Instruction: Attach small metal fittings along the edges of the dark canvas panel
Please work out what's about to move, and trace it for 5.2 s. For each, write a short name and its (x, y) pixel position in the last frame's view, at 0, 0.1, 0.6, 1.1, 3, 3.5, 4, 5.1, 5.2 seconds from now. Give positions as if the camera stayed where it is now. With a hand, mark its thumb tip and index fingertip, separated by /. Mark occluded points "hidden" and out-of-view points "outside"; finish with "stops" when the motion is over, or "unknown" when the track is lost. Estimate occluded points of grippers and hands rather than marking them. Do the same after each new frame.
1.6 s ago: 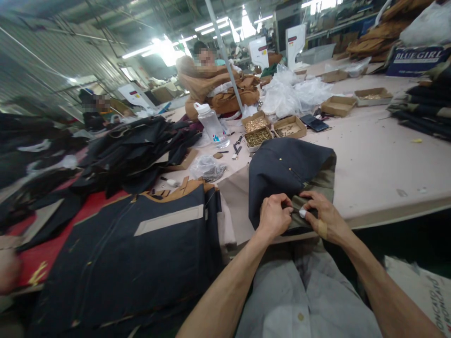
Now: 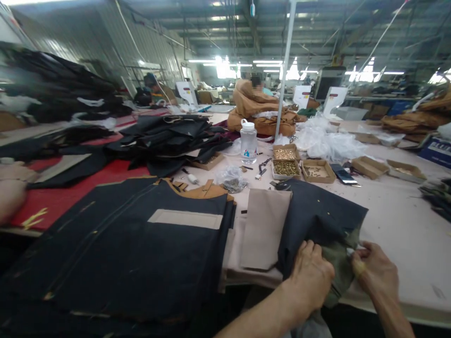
dark canvas panel with olive lining: (321, 228) (319, 227) (314, 231) (313, 231) (313, 223) (313, 222) (304, 223) (317, 220) (318, 220)
small metal ring fitting: hidden hidden hidden (270, 191) (269, 202) (275, 208) (277, 215) (316, 251) (317, 251)
left hand: (323, 279)/(322, 264) (321, 284)/(321, 265) (322, 286)/(313, 279) (324, 278)/(313, 279) (324, 280)/(322, 272) (323, 283)/(323, 268) unknown
right hand: (356, 253)/(359, 244) (357, 251)/(359, 245) (277, 187)/(275, 186) (275, 192)/(275, 194) (272, 209)/(272, 209) (282, 212)/(281, 207) (286, 222)/(280, 220) (322, 260)/(322, 255) (321, 259)/(322, 253)

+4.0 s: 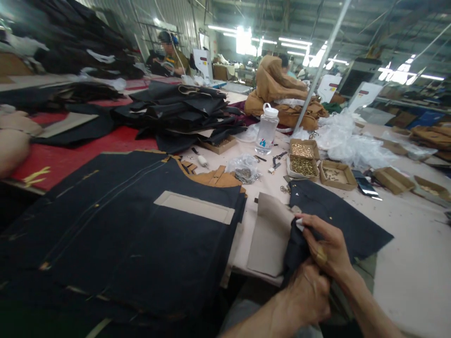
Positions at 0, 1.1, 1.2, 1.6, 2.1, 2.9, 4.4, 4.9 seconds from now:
dark canvas panel with olive lining: (330, 235) (339, 231) (339, 231) (335, 227) (334, 225) (340, 232) (327, 229) (327, 226)
small metal ring fitting: (297, 218) (332, 263) (332, 263) (331, 261) (331, 261) hidden hidden hidden
small metal fitting: hidden hidden hidden hidden hidden hidden (282, 184) (317, 177)
right hand: (307, 229)/(301, 224) (339, 274)/(337, 268) (337, 273)/(336, 266) (345, 273)/(336, 264) (335, 268)/(338, 264) (376, 281)/(389, 281) (274, 177)/(277, 174) (317, 189)/(318, 184)

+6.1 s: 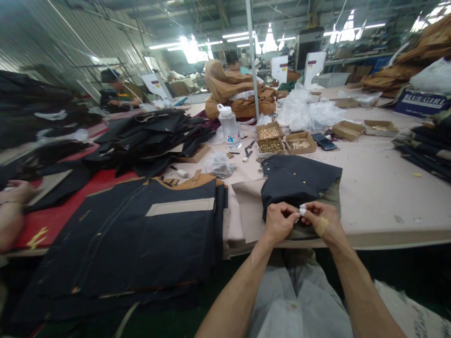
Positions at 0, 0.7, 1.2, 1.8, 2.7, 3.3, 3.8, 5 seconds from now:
small metal fitting: (299, 212) (293, 207) (295, 206) (300, 209) (303, 216) (305, 217) (305, 216) (308, 219)
left hand: (300, 216)/(300, 216) (291, 202)/(294, 203) (293, 201)/(292, 203) (300, 210)/(301, 210) (301, 218)/(304, 218) (301, 220)/(302, 220) (302, 216)/(302, 215) (301, 215)/(302, 215)
right hand: (300, 211)/(302, 208) (298, 211)/(295, 205) (302, 211)/(298, 207) (307, 213)/(306, 206) (307, 221)/(304, 213) (310, 223)/(305, 214) (317, 226)/(314, 218) (314, 221)/(311, 224)

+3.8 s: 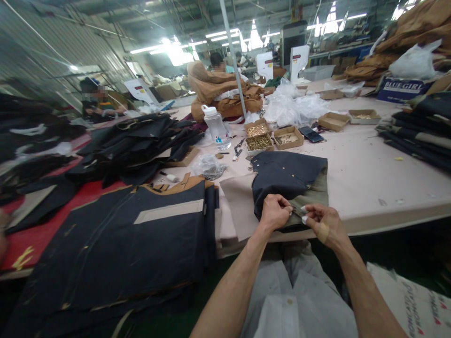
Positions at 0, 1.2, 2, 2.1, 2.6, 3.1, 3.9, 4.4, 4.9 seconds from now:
small metal fitting: (293, 210) (296, 212) (292, 211) (292, 211) (290, 209) (287, 206) stops
left hand: (290, 210)/(290, 209) (290, 210)/(290, 210) (289, 211)/(290, 211) (288, 210)/(289, 210) (288, 211)/(290, 209) (287, 209)/(288, 205) (277, 202)/(277, 198) (279, 199)/(280, 197) (279, 200)/(282, 198)
right hand: (305, 219)/(303, 211) (302, 214)/(300, 217) (297, 211)/(297, 215) (296, 211)/(295, 213) (293, 211)/(296, 214) (289, 206)/(291, 203) (285, 207)/(286, 205) stops

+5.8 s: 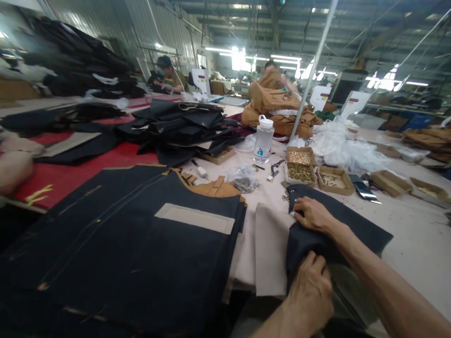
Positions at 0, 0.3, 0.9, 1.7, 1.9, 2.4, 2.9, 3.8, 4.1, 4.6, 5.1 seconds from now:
dark canvas panel with olive lining: (331, 244) (328, 239) (328, 237) (324, 237) (325, 236) (324, 239) (322, 240) (325, 236) (330, 236) (334, 234) (336, 234)
small metal ring fitting: hidden hidden hidden hidden hidden hidden (287, 196) (286, 199) (287, 196) (333, 263) (327, 260)
left hand: (327, 289)/(329, 282) (331, 289)/(329, 281) (331, 284)/(327, 278) (331, 284)/(327, 275) (333, 285)/(328, 276) (334, 288)/(328, 277) (333, 286)/(328, 277) (330, 286)/(328, 281) (327, 286)/(332, 273) (326, 285)/(334, 275) (325, 283)/(332, 264)
right hand: (296, 213)/(293, 214) (299, 211)/(291, 207) (300, 199)/(302, 202) (288, 195)/(287, 196) (289, 196)/(287, 197) (285, 201)/(289, 200) (288, 198)/(290, 201) (288, 200)/(287, 201) (289, 196)/(289, 197) (343, 268)/(344, 271) (336, 263)/(334, 265)

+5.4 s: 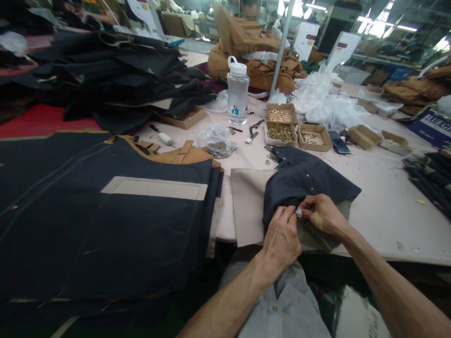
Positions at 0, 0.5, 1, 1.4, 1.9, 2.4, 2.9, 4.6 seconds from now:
dark canvas panel with olive lining: (307, 190) (303, 187) (306, 188) (312, 195) (312, 195) (318, 181) (311, 201) (318, 209)
left hand: (294, 231)/(301, 217) (292, 230)/(299, 215) (292, 228)/(302, 217) (282, 213)/(284, 201) (282, 191)/(281, 191) (291, 124)/(285, 122) (342, 156)/(327, 140) (359, 206)/(346, 213)
right hand: (305, 213)/(302, 215) (303, 209)/(303, 209) (300, 209)/(302, 207) (329, 211)/(329, 200) (350, 187)/(340, 178) (378, 153)/(367, 157) (363, 184)/(358, 185) unknown

